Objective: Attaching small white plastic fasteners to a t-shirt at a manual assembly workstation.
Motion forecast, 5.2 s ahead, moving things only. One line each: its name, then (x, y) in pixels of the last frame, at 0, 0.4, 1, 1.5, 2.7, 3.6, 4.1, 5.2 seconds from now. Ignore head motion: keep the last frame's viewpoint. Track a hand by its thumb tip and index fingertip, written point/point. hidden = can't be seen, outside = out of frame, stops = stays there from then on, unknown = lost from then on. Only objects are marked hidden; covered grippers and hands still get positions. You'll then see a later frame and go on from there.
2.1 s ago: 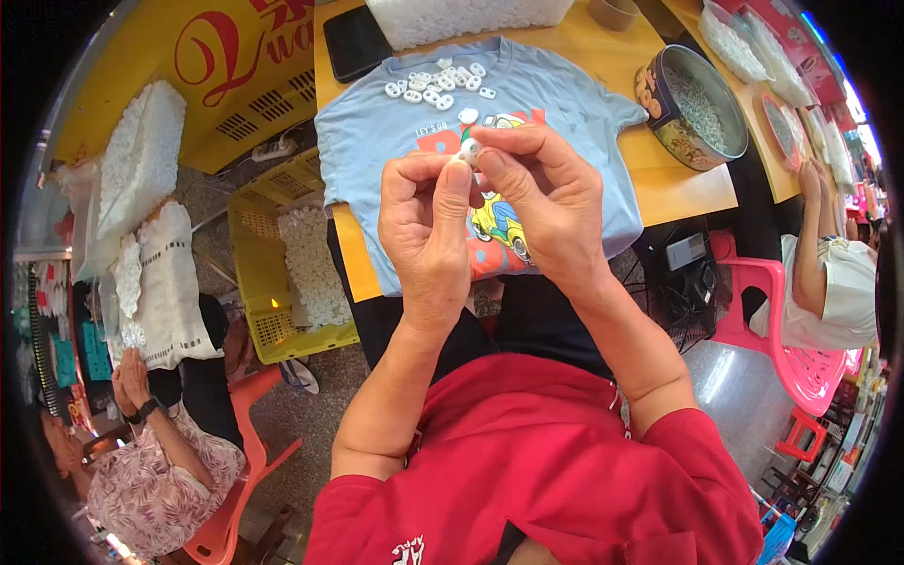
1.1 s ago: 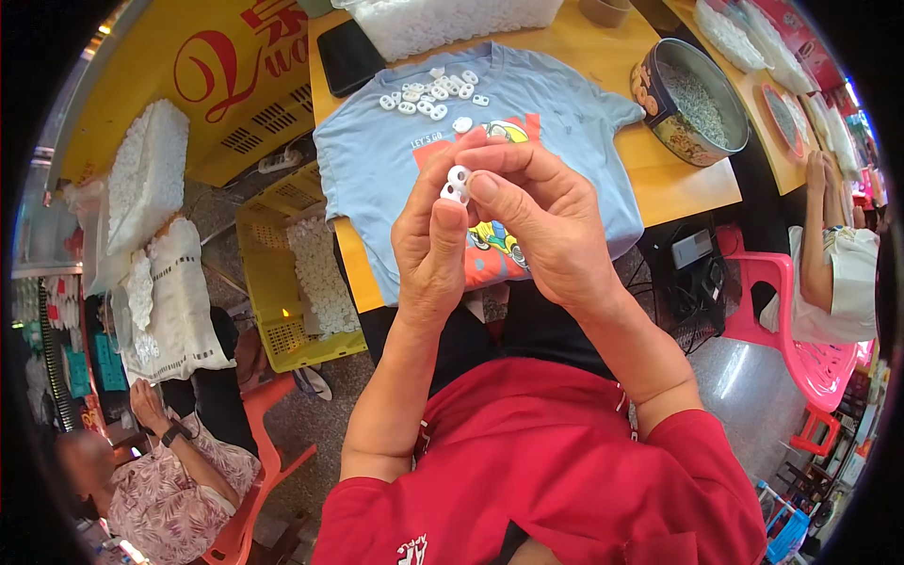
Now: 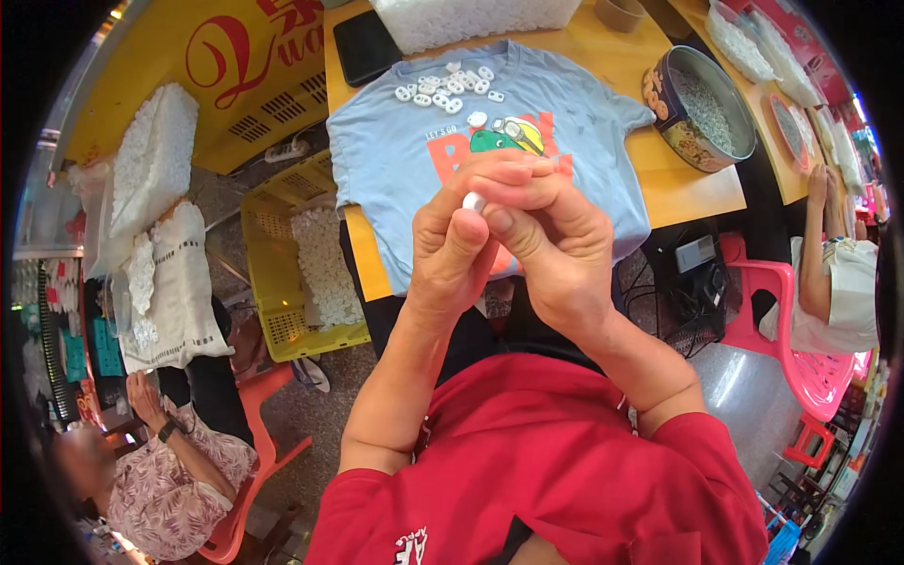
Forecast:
white plastic cord lock body: (473, 202) (473, 156) hidden hidden hidden hidden hidden hidden
white plastic cord lock insert: hidden hidden hidden hidden (473, 147) (493, 170) (504, 182) (481, 200)
left hand: (457, 232)/(522, 167) (409, 162)/(463, 117) (451, 152)/(464, 140) (441, 158)/(464, 181) (474, 166)/(472, 155) (489, 181)/(490, 162) (506, 196)/(504, 180) (480, 207)/(474, 189)
right hand: (491, 224)/(483, 199) (493, 163)/(480, 136) (273, 431)/(199, 400) (508, 160)/(500, 138) (486, 146)/(470, 138) (516, 167)/(503, 156) (517, 172)/(518, 170) (591, 143)/(588, 133)

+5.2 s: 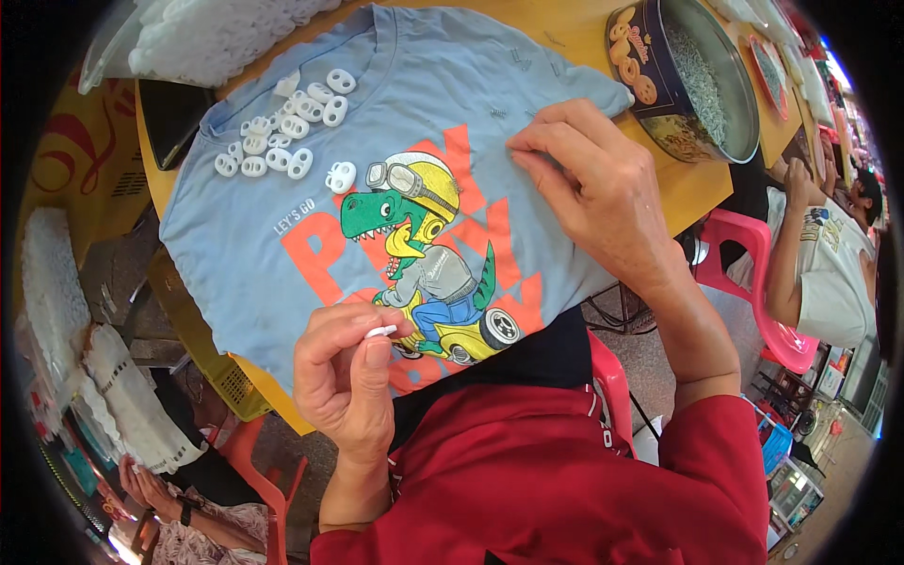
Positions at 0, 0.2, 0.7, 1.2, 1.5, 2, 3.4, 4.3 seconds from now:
white plastic cord lock insert: (380, 332) (383, 332) (387, 328) (384, 319) (363, 272) hidden hidden hidden
small tangled metal springs: hidden hidden hidden (531, 131) (506, 156) (504, 189) (496, 159) hidden
left hand: (382, 339)/(365, 321) (385, 340)/(368, 321) (388, 337)/(375, 322) (384, 336)/(368, 312) (349, 284)/(341, 263) (483, 214)/(480, 192) (491, 185)/(468, 163) (433, 161)/(424, 153)
right hand: (536, 157)/(531, 143) (530, 154)/(521, 142) (529, 153)/(522, 143) (549, 133)/(520, 126) (536, 144)/(500, 130) (537, 180)/(499, 122) (535, 169)/(502, 158) (513, 116)/(515, 105)

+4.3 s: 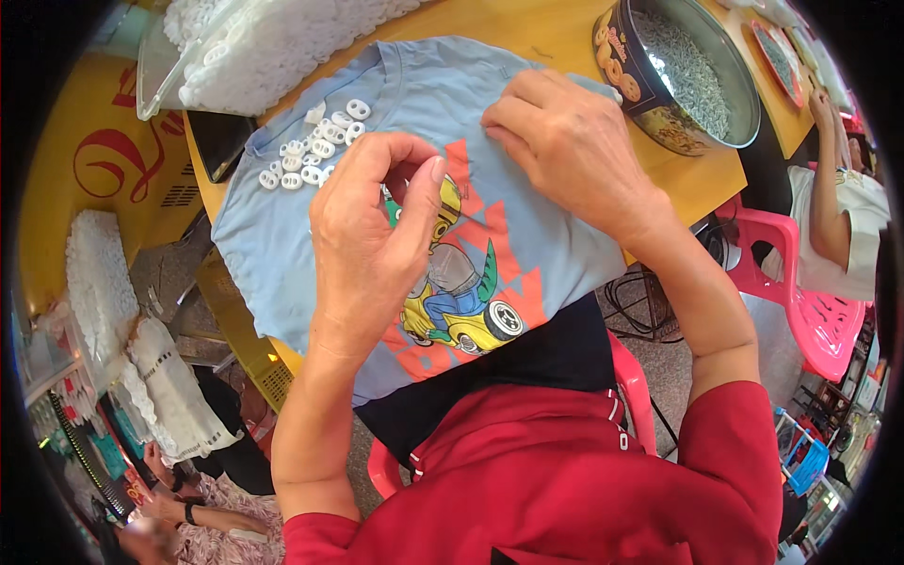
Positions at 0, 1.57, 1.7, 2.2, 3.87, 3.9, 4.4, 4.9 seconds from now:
small tangled metal springs: hidden hidden hidden hidden (501, 104) (498, 108) (491, 122) (483, 134)
left hand: (434, 171)/(425, 164) (478, 164)/(471, 161) (461, 151)/(451, 148) (423, 136)/(410, 135) (487, 147)/(470, 126) (497, 145)/(478, 123) (476, 145)/(469, 137) (474, 150)/(459, 144)
right hand: (510, 128)/(510, 118) (512, 131)/(499, 93) (511, 117)/(504, 87) (533, 102)/(522, 85) (525, 93)/(505, 99) (523, 96)/(502, 102) (514, 118)/(494, 122) (506, 126)/(489, 122)

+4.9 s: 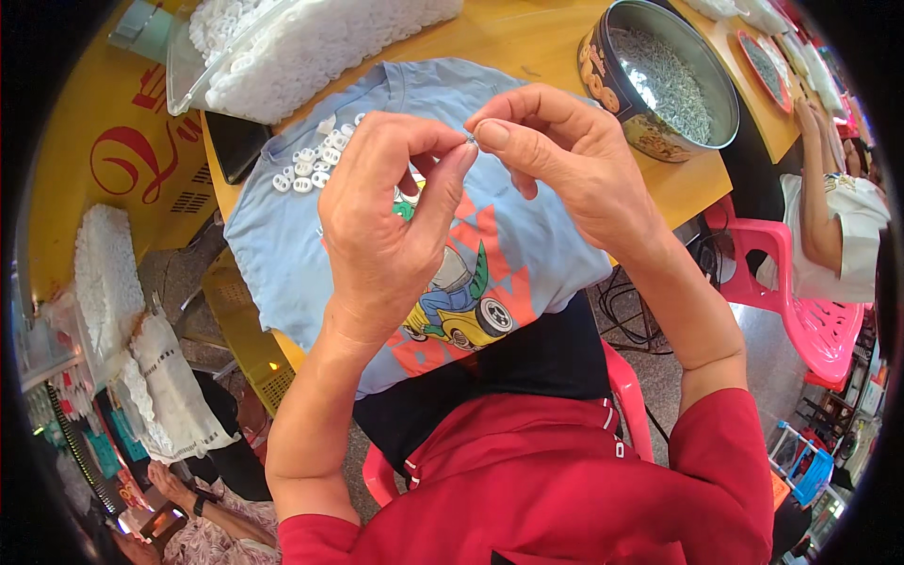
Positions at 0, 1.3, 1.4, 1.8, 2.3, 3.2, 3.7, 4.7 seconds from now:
small tangled metal springs: (472, 140) (482, 139) (484, 140) (489, 149) (491, 146) (485, 144) (478, 143) (477, 147)
left hand: (464, 153)/(451, 147) (474, 159)/(459, 138) (475, 160)/(460, 141) (475, 163)/(462, 148) (473, 156)/(484, 163) (471, 158)/(478, 135) (467, 151)/(465, 127) (470, 159)/(470, 153)
right hand: (491, 132)/(478, 130) (515, 134)/(501, 154) (517, 138)/(502, 158) (520, 145)/(503, 156) (510, 162)/(505, 143) (505, 168)/(504, 145) (495, 168)/(497, 148) (501, 165)/(497, 147)

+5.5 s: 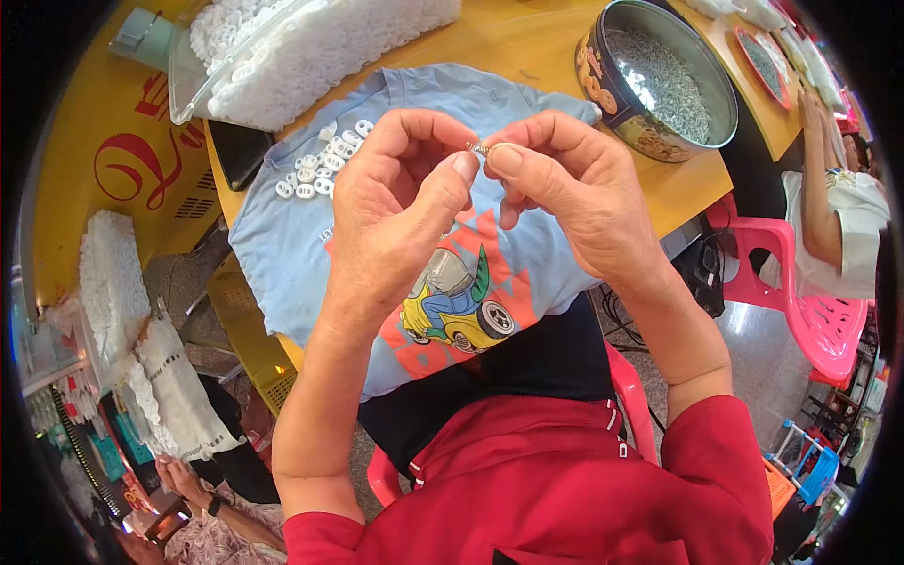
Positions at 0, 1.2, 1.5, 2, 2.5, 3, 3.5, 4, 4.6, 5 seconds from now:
white plastic cord lock insert: hidden (376, 252) (376, 252) (376, 252) (376, 252) (376, 252) (376, 252) (406, 264) (446, 281) (450, 278)
left hand: (471, 159)/(466, 146) (347, 138)/(364, 126) (295, 229)/(306, 214) (303, 274)/(301, 266) (343, 192)/(331, 188) (328, 218)/(325, 212) (327, 221)/(323, 219) (377, 260)/(372, 247) (437, 295)/(437, 280) (446, 295)/(446, 277)
right hand: (508, 153)/(492, 153) (549, 110)/(538, 102) (531, 147)/(531, 130) (520, 156)/(526, 145) (521, 201)/(515, 189) (526, 219)/(524, 206) (548, 211)/(550, 200) (525, 234)/(523, 226) (468, 283)/(468, 272) (470, 280)/(469, 268)

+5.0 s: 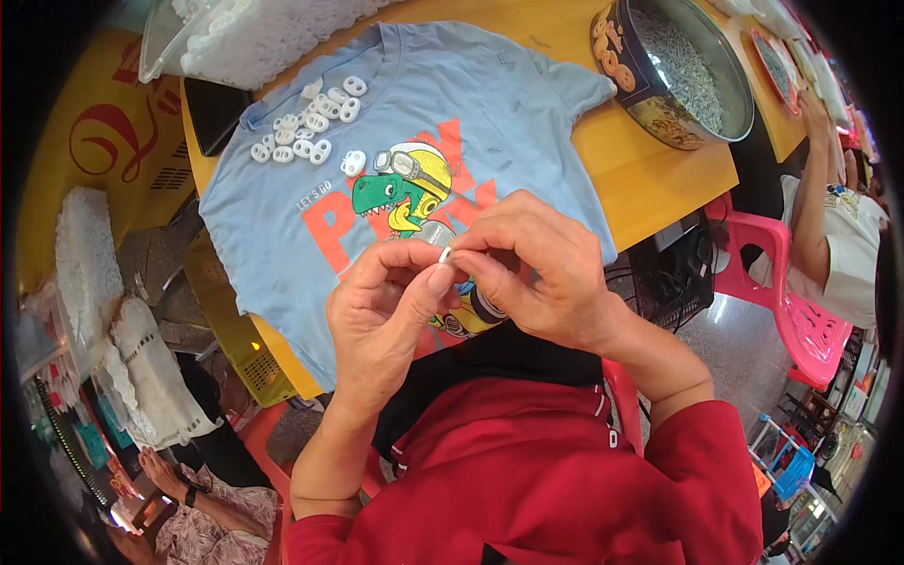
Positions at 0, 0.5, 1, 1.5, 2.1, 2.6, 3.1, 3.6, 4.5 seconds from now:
white plastic cord lock insert: (445, 256) (404, 258) (405, 255) (417, 261) (425, 299) (425, 311) (414, 311) (391, 285) (406, 299)
small metal spring: hidden hidden hidden (492, 192) (441, 307) (440, 317) (423, 319) (403, 284) hidden
left hand: (440, 275)/(440, 254) (393, 270)/(392, 256) (396, 267)/(395, 253) (401, 270)/(406, 253) (418, 317)/(413, 290) (423, 332)/(417, 306) (415, 332)/(403, 311) (384, 304)/(388, 285) (392, 313)/(410, 303)
right hand: (468, 258)/(468, 244) (543, 163)/(539, 152) (528, 170)/(529, 161) (519, 194)/(503, 182) (462, 300)/(436, 255) (463, 314)/(434, 268) (454, 322)/(427, 298) (429, 292)/(409, 256) (434, 302)/(438, 285)

